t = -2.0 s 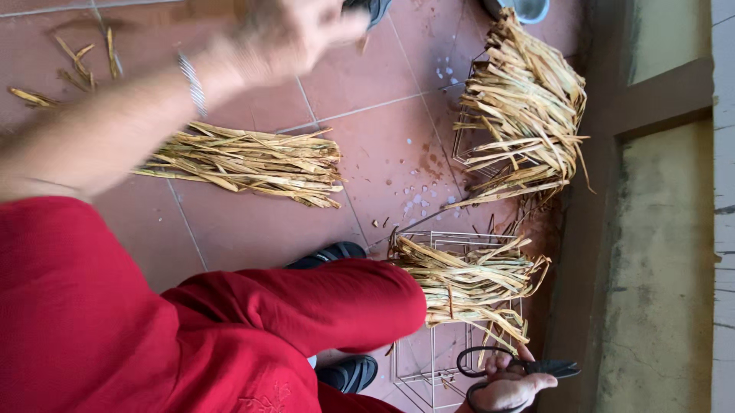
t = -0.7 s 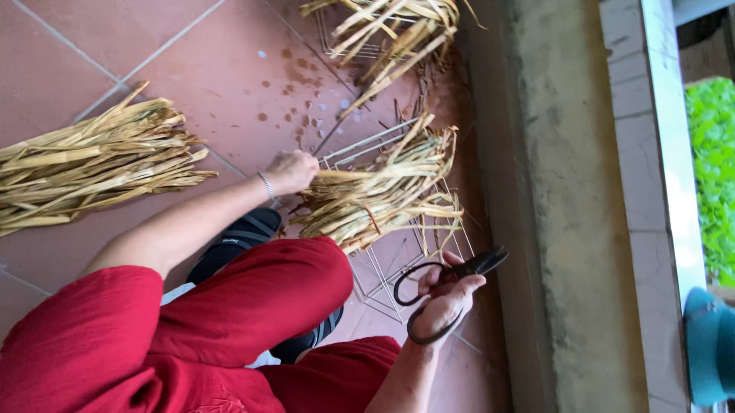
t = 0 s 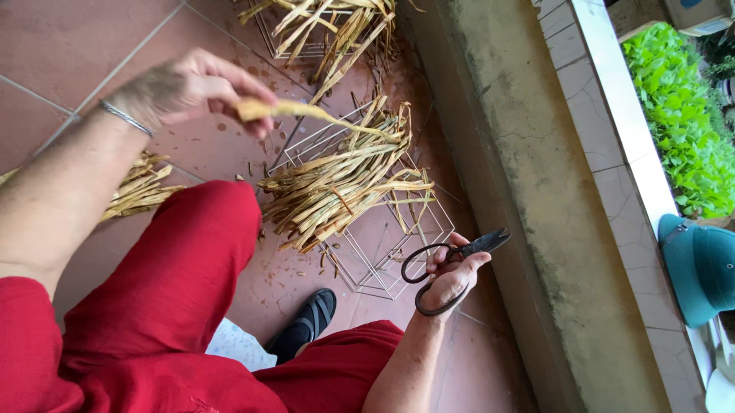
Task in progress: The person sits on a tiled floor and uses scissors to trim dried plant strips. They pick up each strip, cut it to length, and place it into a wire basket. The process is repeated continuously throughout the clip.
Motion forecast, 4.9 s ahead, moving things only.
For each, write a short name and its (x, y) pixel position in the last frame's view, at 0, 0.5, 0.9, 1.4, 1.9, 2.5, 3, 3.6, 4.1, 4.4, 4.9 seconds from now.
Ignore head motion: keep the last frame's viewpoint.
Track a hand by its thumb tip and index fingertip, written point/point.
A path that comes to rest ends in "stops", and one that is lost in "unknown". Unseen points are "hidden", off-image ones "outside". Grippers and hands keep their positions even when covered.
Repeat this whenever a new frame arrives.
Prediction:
black scissors: (455, 257) (432, 229) (378, 212) (362, 209) (361, 208) (372, 201) (406, 208) (296, 289) (286, 298) (350, 234) (372, 229)
long dried plant strip: (310, 111) (326, 130) (338, 144) (293, 213) (291, 214) (280, 212) (338, 173) (260, 139) (248, 149) (259, 161) (281, 181)
right hand: (491, 258)/(451, 237) (458, 222)/(427, 211) (376, 198)/(365, 189) (360, 195)/(354, 187) (359, 194)/(354, 193) (360, 184)/(357, 184) (411, 189)/(406, 200) (290, 297)/(298, 296) (281, 307)/(288, 294) (357, 226)/(333, 219) (383, 223)/(358, 215)

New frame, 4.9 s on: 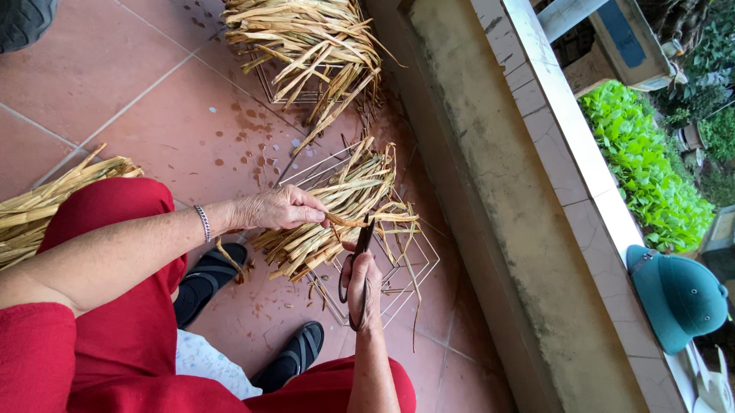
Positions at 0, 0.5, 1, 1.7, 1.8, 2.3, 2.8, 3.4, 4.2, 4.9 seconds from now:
black scissors: (359, 259) (376, 260) (389, 248) (385, 262) (389, 266) (391, 280) (390, 285) (393, 280) (382, 263) (382, 258)
long dried plant strip: (276, 213) (250, 191) (80, 107) outside hidden hidden hidden hidden hidden hidden
wide dried plant strip: hidden hidden hidden hidden hidden hidden hidden (309, 211) (355, 246) (365, 237)
left hand: (321, 217)/(327, 226) (306, 142)/(299, 155) (61, 78)/(83, 90) outside outside (204, 148)/(205, 132) (277, 210)/(271, 205) (304, 213)/(315, 208) (356, 259)/(359, 250) (358, 243)/(361, 236)
right hand: (369, 252)/(346, 246) (393, 248)/(365, 251) (402, 233)/(375, 238) (399, 244)/(378, 249) (400, 247)/(379, 251) (392, 264)/(381, 267) (384, 269)/(382, 275) (387, 264)/(384, 269) (369, 252)/(369, 250) (376, 244)/(371, 259)

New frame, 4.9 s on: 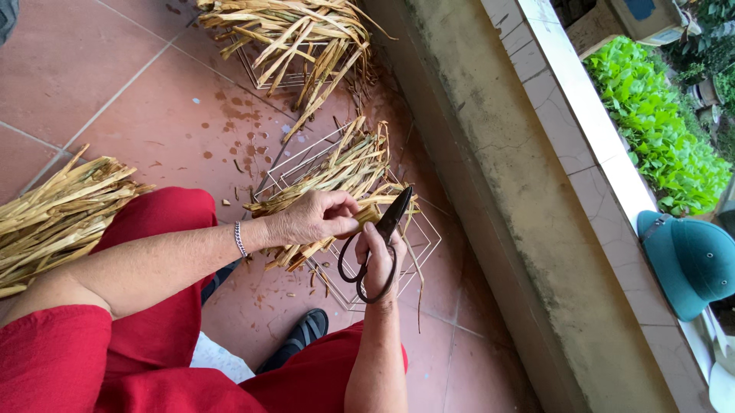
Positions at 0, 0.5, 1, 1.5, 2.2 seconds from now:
black scissors: (378, 239) (365, 227) (354, 230) stops
wide dried plant strip: (359, 218) (350, 189) (348, 189) stops
left hand: (352, 225)/(355, 218) (350, 192)/(352, 188) (350, 193)/(354, 194) (350, 191)/(355, 191) (348, 196)/(353, 197)
right hand: (370, 225)/(367, 241) (355, 217)/(359, 210) (349, 218)/(350, 218) (347, 217)/(352, 216) (344, 216)/(347, 213)

